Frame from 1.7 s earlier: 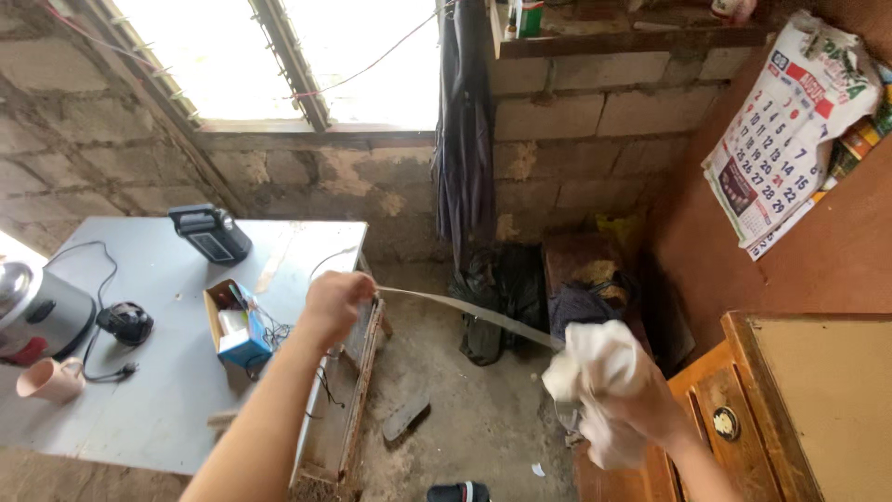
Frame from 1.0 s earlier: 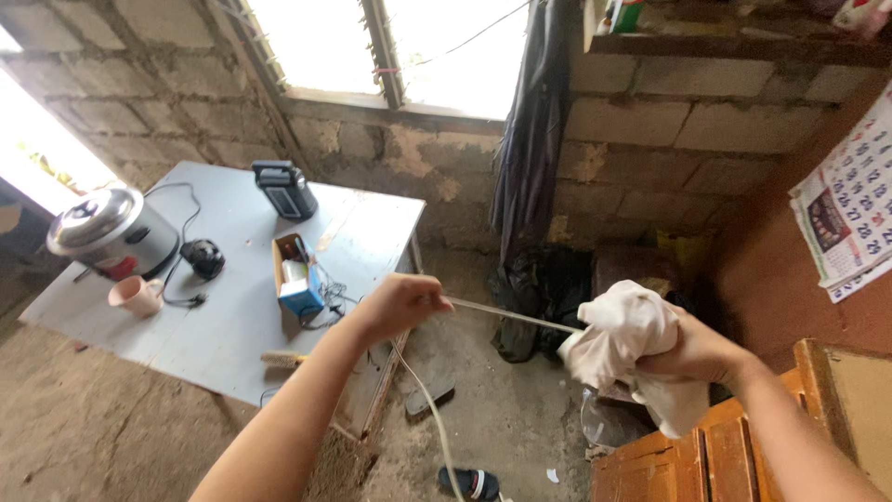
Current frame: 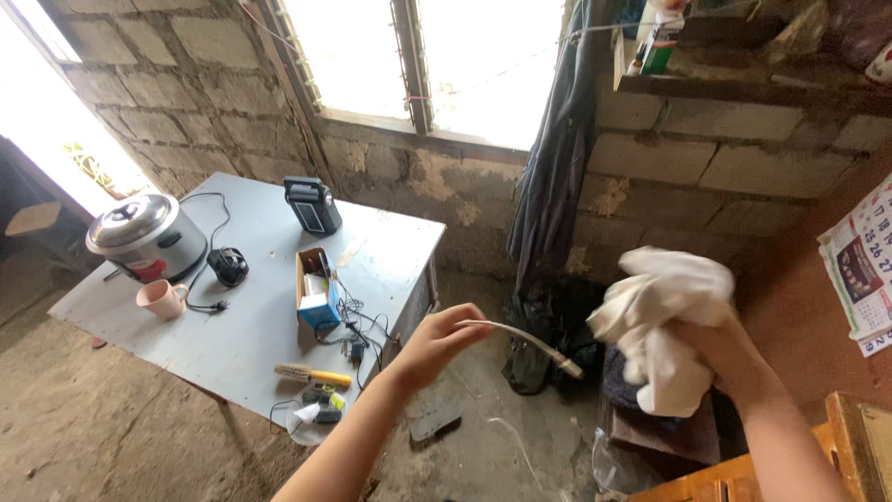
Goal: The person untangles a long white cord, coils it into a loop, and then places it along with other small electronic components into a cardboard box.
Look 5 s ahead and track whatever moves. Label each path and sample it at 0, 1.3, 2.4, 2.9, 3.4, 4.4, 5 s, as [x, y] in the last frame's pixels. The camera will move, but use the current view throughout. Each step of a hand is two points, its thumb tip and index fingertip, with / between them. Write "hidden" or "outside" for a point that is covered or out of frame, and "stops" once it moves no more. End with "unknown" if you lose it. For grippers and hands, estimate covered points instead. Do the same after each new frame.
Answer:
white cord: [509, 329] [398, 335] [519, 312] [639, 375] [611, 318] [535, 314] [498, 357]
white cloth rag: [665, 321] [551, 431] [648, 369] [745, 406] outside [868, 475] hidden
left hand: [487, 326]/[486, 335] [230, 233]/[250, 221] [461, 319]/[462, 322] [642, 391]/[647, 383] [616, 301]/[619, 307] [510, 302]/[517, 301] [479, 348]/[480, 342]
right hand: [647, 335]/[642, 304] [578, 454]/[566, 427] [639, 402]/[639, 353] [733, 449]/[738, 379] outside [544, 361]/[517, 351] [499, 353]/[488, 376]

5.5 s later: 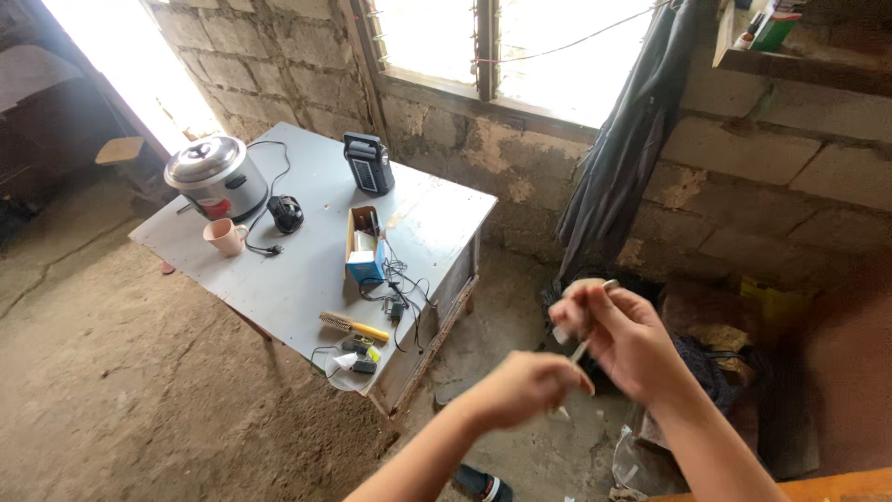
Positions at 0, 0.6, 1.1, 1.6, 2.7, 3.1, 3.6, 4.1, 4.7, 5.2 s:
white cord: [580, 349] [554, 368] [597, 316] [573, 367] [553, 384] [579, 337] [550, 367] [770, 453] outside outside
left hand: [568, 364]/[576, 370] [550, 351]/[556, 349] [566, 406]/[575, 416] [554, 340]/[564, 343] [556, 347]/[556, 364] [574, 395]/[586, 397] [540, 343]/[558, 344] [762, 437]/[787, 444] outside outside
right hand: [602, 285]/[572, 305] [569, 341]/[561, 382] [566, 322]/[556, 341] [577, 352]/[581, 393] [592, 342]/[583, 387] [604, 314]/[591, 322] [589, 368]/[564, 385] [838, 444]/[781, 443] outside outside

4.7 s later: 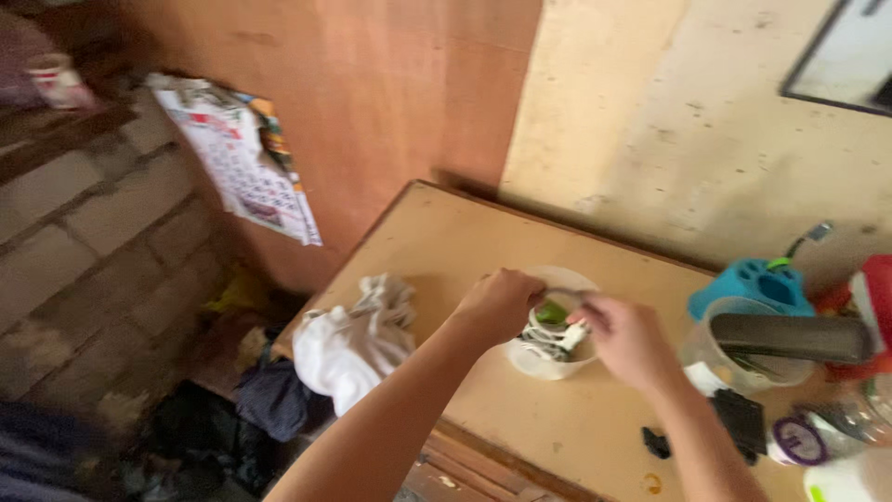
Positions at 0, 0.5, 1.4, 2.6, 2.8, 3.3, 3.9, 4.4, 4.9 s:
white cord: [552, 332] [554, 339] hidden [574, 313] [574, 313] hidden hidden hidden hidden
clear round plastic container: [553, 321] [553, 321] hidden [586, 296] [649, 280] hidden hidden hidden hidden
left hand: [530, 301]/[535, 304] [530, 313]/[536, 313] [87, 486]/[158, 437] [563, 324]/[526, 299] [588, 306]/[567, 294] [324, 357]/[323, 323] outside outside outside
right hand: [584, 313]/[574, 301] [570, 318]/[569, 318] outside [602, 345]/[606, 334] [628, 323]/[639, 312] [339, 343]/[321, 324] outside outside outside

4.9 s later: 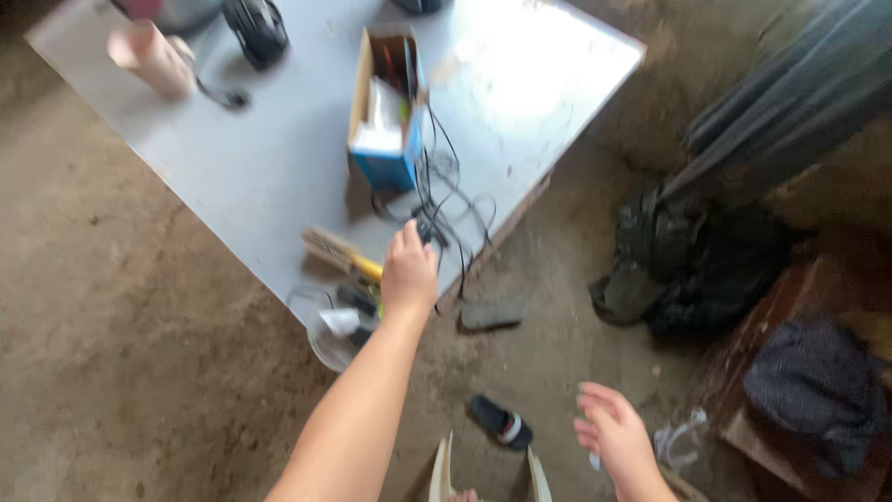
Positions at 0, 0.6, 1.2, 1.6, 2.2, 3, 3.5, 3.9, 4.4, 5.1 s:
black power adapter with cable: [424, 231] [375, 205] [332, 116] [423, 186] hidden hidden hidden hidden hidden hidden
left hand: [430, 245]/[412, 219] [384, 211]/[385, 206] [331, 117]/[365, 142] [465, 151]/[481, 187] unknown
right hand: [592, 408]/[586, 391] [567, 371]/[549, 359] [575, 370]/[551, 364] [560, 316]/[634, 202] outside unknown

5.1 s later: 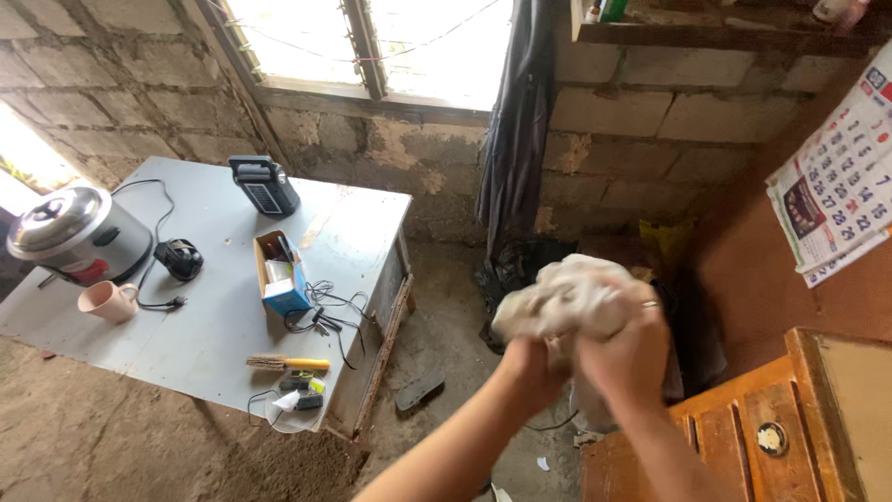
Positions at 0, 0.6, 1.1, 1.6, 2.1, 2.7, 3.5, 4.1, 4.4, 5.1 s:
white cloth rag: [571, 310] [582, 345] [647, 328] [535, 354] [599, 382] [580, 369] [574, 375] [875, 385] [867, 389] [836, 405]
black power adapter with cable: hidden hidden [512, 286] [490, 268] [335, 219] [438, 277] [472, 364] [472, 343] [518, 344] [556, 306]
left hand: [564, 317]/[581, 313] [498, 274]/[520, 271] [496, 268]/[519, 269] [466, 247]/[481, 246] [335, 248]/[353, 222] [470, 296]/[471, 299] [500, 385]/[496, 383] [496, 357]/[491, 363] [518, 367]/[516, 356] [582, 353]/[564, 315]
right hand: [575, 320]/[590, 288] [572, 368]/[568, 351] [588, 329]/[582, 310] [529, 326]/[509, 323] [590, 383]/[575, 355] [586, 373]/[563, 339] [600, 388]/[543, 335] [828, 400]/[859, 370] unknown

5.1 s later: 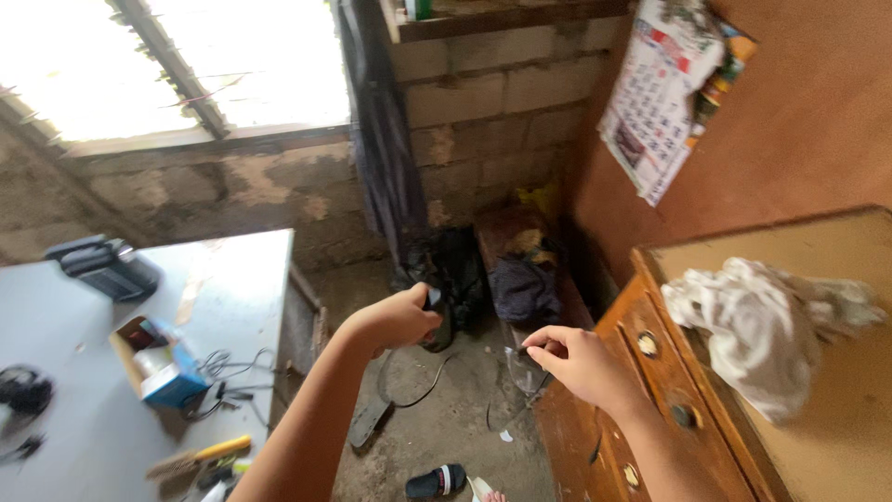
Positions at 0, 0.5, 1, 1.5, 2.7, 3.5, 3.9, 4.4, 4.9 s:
black power adapter with cable: [432, 300] [375, 297] [218, 361] [294, 366] [416, 338] [411, 341] [380, 355] [377, 320] [386, 343]
left hand: [464, 336]/[444, 305] [374, 302]/[376, 278] [237, 340]/[219, 329] [293, 368]/[304, 359] [363, 339]/[311, 292] [310, 328]/[323, 324] [383, 358]/[385, 364] [386, 356]/[402, 360] [362, 337]/[366, 341]
right hand: [529, 354]/[525, 346] [409, 314]/[391, 321] [365, 365]/[378, 388] [392, 361]/[404, 381] [406, 331]/[422, 350] [393, 329]/[390, 349] [370, 342]/[362, 346] [360, 300]/[348, 314] [389, 317]/[386, 362]

